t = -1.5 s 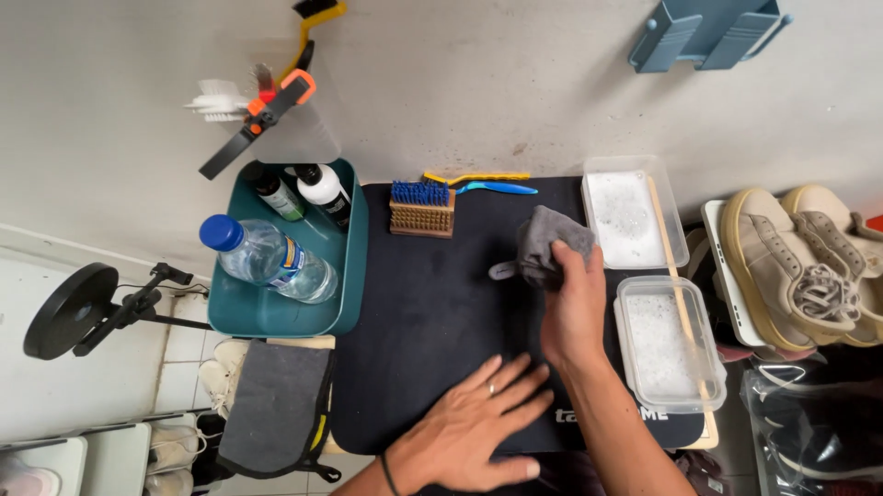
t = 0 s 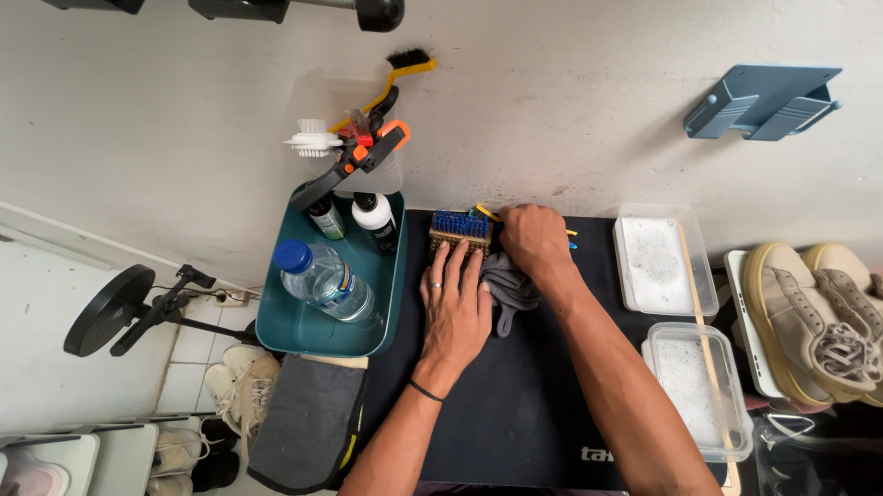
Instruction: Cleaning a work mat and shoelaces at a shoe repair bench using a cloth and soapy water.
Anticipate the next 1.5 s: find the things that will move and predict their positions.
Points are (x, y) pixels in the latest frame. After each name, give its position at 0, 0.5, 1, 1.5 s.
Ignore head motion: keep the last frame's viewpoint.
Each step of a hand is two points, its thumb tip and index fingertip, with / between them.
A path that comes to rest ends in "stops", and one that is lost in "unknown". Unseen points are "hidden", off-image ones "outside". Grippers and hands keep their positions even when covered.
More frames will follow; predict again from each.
blue toothbrush and yellow brush pair: (527, 227) (523, 203) (504, 250) (516, 201)
left hand: (480, 284)/(480, 253) (483, 285)/(484, 255) (479, 272)/(486, 248) (468, 225)/(480, 172)
right hand: (510, 229)/(507, 224) (534, 218)/(534, 217) (486, 260)/(493, 249) (494, 211)/(496, 194)

